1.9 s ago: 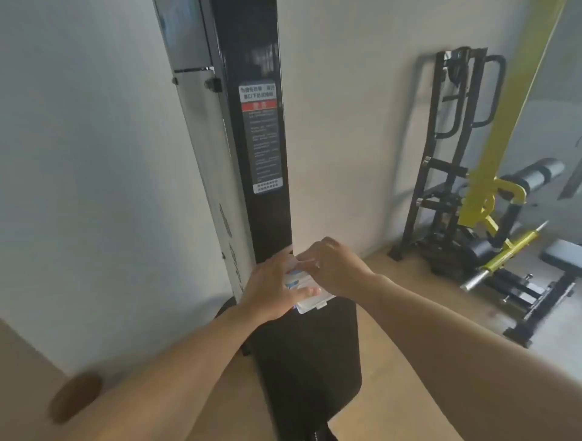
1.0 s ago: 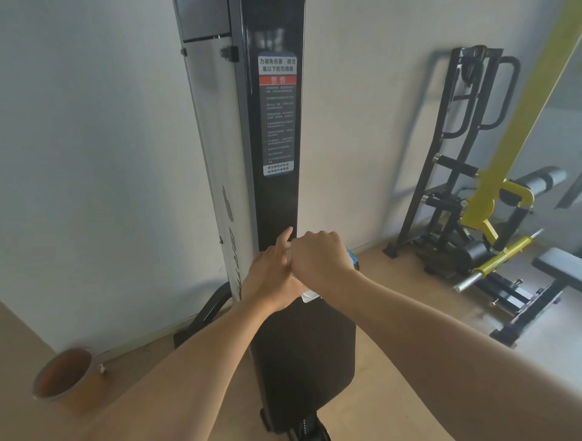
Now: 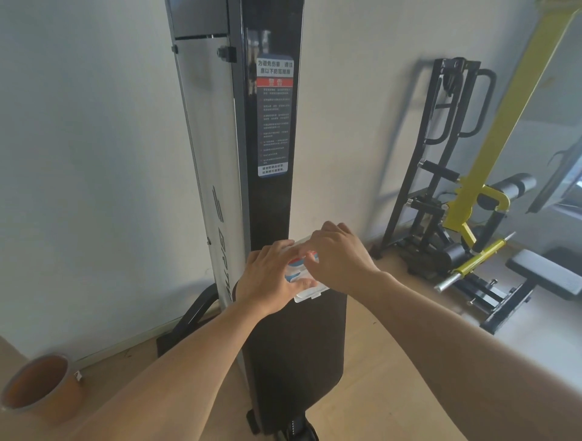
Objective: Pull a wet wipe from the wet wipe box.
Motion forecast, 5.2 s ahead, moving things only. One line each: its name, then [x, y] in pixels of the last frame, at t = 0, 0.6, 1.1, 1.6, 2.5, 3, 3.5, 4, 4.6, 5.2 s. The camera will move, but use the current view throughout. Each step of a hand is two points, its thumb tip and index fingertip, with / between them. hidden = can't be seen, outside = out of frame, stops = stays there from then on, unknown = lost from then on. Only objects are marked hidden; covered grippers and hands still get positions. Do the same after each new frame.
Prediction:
white wet wipe: [304, 242] [303, 247] [306, 242] [305, 243] [308, 236] [306, 232] [309, 226] [305, 203] [308, 245] [369, 284]
left hand: [316, 279]/[306, 247] [316, 280]/[302, 249] [314, 279]/[300, 255] [315, 279]/[300, 255] [314, 276]/[298, 253] [300, 256]/[295, 247] [297, 255]/[293, 248] [299, 257]/[294, 249] [290, 253]/[286, 240] [313, 266]/[300, 243]
right hand: [301, 248]/[296, 247] [311, 244]/[306, 242] [314, 222]/[309, 227] [302, 234]/[312, 236] [323, 207]/[313, 214] [299, 203]/[311, 207] [307, 209]/[315, 220] [309, 168]/[319, 191] [308, 247]/[313, 245] [331, 219]/[336, 234]

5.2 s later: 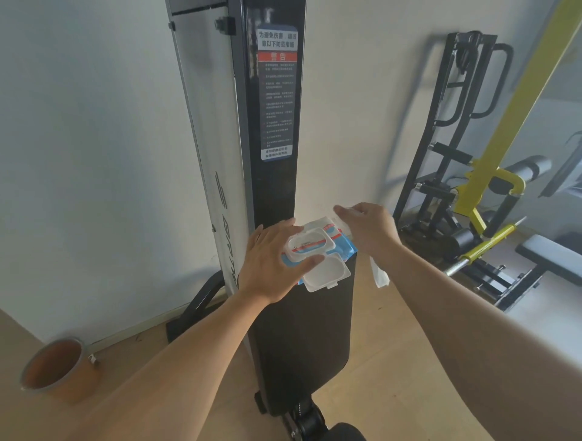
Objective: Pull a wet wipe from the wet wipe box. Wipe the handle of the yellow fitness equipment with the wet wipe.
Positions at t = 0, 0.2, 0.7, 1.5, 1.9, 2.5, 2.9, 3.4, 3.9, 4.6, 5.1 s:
blue wet wipe pack with white flip lid: [314, 248] [316, 248] [314, 261] [302, 256] [315, 247] [315, 247] [315, 247] [315, 247] hidden hidden hidden
white wet wipe: [377, 270] [392, 281] [389, 296] [350, 287] [377, 252] outside outside outside [548, 244] [522, 208] [510, 213]
left hand: [320, 252]/[306, 229] [327, 288]/[314, 238] [314, 228]/[304, 228] [308, 220]/[304, 220] [337, 199]/[334, 203] [568, 321]/[570, 330] outside outside/[569, 308] [531, 237]/[540, 243] [526, 186]/[518, 190] [522, 192]/[524, 188]
right hand: [338, 204]/[343, 220] [346, 219]/[348, 234] [345, 233]/[339, 253] [309, 225]/[322, 226] [372, 204]/[366, 220] outside outside outside [557, 240]/[560, 243] [520, 217]/[521, 199] [506, 207]/[502, 207]

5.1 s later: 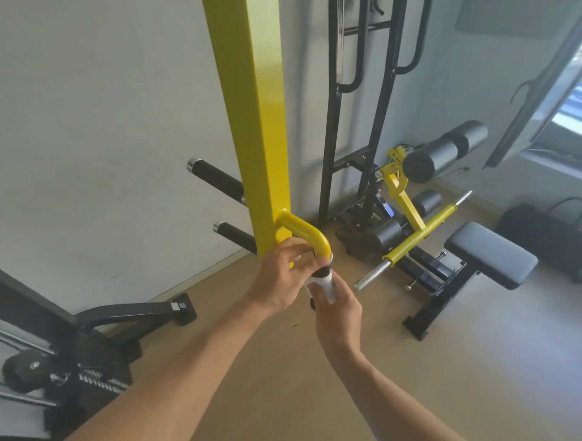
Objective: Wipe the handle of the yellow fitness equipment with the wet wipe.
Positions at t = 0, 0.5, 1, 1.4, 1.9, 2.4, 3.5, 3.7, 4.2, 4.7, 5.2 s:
white wet wipe: [322, 286] [325, 273] [320, 288] [319, 292] [317, 295] [327, 275] [312, 326] [277, 296] [227, 220] [225, 229] [224, 230]
left hand: [326, 257]/[326, 252] [325, 258]/[324, 249] [329, 259]/[327, 249] [328, 260]/[325, 250] [328, 260]/[326, 250] [328, 262]/[329, 251] [324, 260]/[328, 253] [266, 265]/[267, 263] [211, 218]/[210, 214] [220, 221]/[224, 220] [218, 222]/[221, 220]
right hand: [311, 279]/[317, 271] [312, 269]/[318, 264] [309, 288]/[319, 287] [307, 292]/[317, 290] [298, 296]/[312, 282] [311, 272]/[318, 271] [315, 328]/[316, 334] [277, 296]/[282, 306] [230, 231]/[231, 212] [225, 231]/[235, 227] [231, 233]/[238, 231]

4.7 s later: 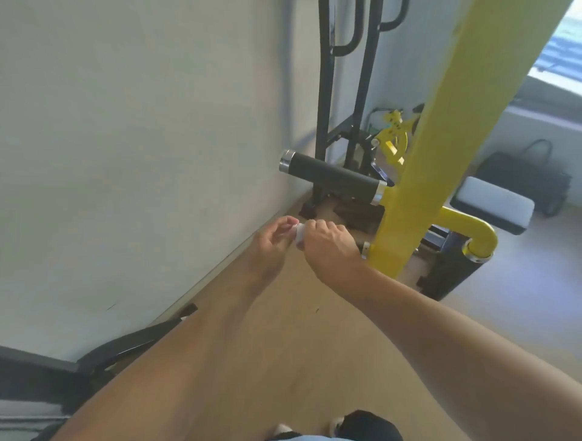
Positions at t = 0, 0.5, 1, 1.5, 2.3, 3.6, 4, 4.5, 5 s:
white wet wipe: [301, 234] [300, 235] [304, 237] [315, 239] [301, 216] [338, 183] [312, 174] [302, 169] [304, 174]
left hand: [297, 226]/[300, 223] [294, 228]/[297, 224] [295, 227]/[297, 225] [292, 230]/[294, 227] [288, 222]/[291, 219] [282, 154]/[294, 155] [284, 151]/[293, 154] [281, 154]/[293, 156] [287, 150]/[294, 154]
right hand: [303, 237]/[310, 229] [313, 237]/[316, 233] [318, 239]/[320, 231] [332, 244]/[333, 236] [314, 213]/[305, 205] [343, 186]/[357, 180] [319, 179]/[331, 168] [309, 181]/[326, 173] [286, 183]/[309, 167]

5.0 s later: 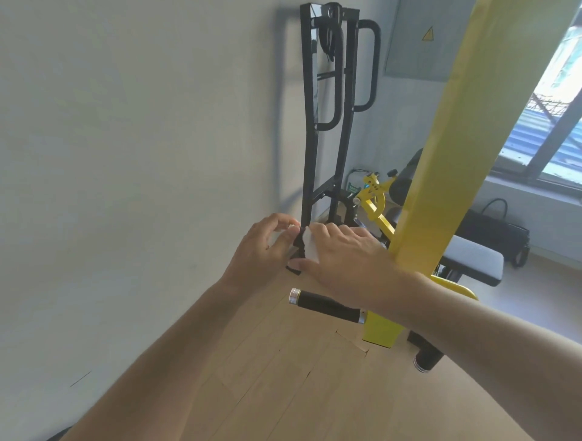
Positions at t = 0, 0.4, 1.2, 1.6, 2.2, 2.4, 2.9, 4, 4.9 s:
white wet wipe: [309, 245] [301, 254] [320, 240] [337, 242] [326, 254] [309, 245] [316, 245] [365, 433] hidden
left hand: [294, 224]/[299, 226] [293, 227]/[297, 225] [299, 225]/[304, 224] [292, 224]/[297, 225] [293, 223]/[298, 225] [293, 223]/[298, 225] [298, 224]/[303, 225] [348, 431]/[344, 410] unknown
right hand: [295, 253]/[312, 237] [295, 244]/[305, 233] [319, 245]/[334, 233] [338, 252]/[355, 236] [316, 263]/[326, 235] [312, 245]/[314, 232] [315, 242]/[330, 233] [353, 428]/[360, 429] unknown

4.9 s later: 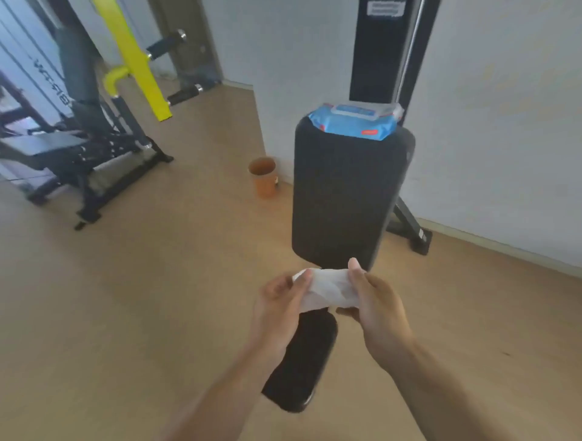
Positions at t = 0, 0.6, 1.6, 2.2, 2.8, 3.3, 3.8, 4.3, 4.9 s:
white wet wipe: [327, 288] [107, 243] [116, 102] [118, 103] [133, 128] [129, 122] [129, 121] [120, 106] [133, 127]
left hand: [311, 271]/[320, 280] [98, 239]/[112, 238] [101, 97]/[104, 93] [110, 88]/[115, 90] [113, 90]/[117, 91] [111, 89]/[118, 93] [107, 87]/[118, 92] [108, 93]/[111, 79] [110, 92]/[112, 87]
right hand: [352, 261]/[330, 280] [112, 223]/[118, 235] [116, 101]/[115, 107] [116, 106]/[115, 101] [126, 126]/[133, 123] [124, 123]/[128, 124] [123, 120]/[127, 119] [117, 108]/[112, 106] [124, 124]/[134, 129]

